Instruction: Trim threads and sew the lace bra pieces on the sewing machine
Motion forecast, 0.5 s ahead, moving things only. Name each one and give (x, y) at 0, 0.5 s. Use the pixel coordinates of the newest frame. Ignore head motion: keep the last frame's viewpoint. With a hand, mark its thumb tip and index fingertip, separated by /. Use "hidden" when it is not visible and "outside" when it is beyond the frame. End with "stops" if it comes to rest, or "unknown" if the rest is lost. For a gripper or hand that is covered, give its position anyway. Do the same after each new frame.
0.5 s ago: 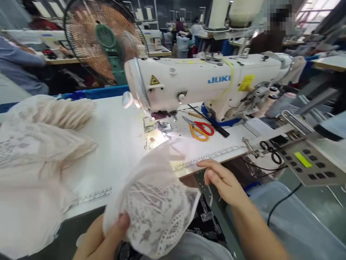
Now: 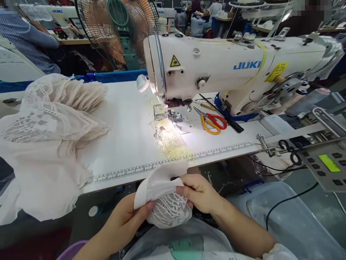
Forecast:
white lace bra piece: (165, 196) (162, 221)
right hand: (178, 190)/(180, 198) (175, 233)/(182, 232)

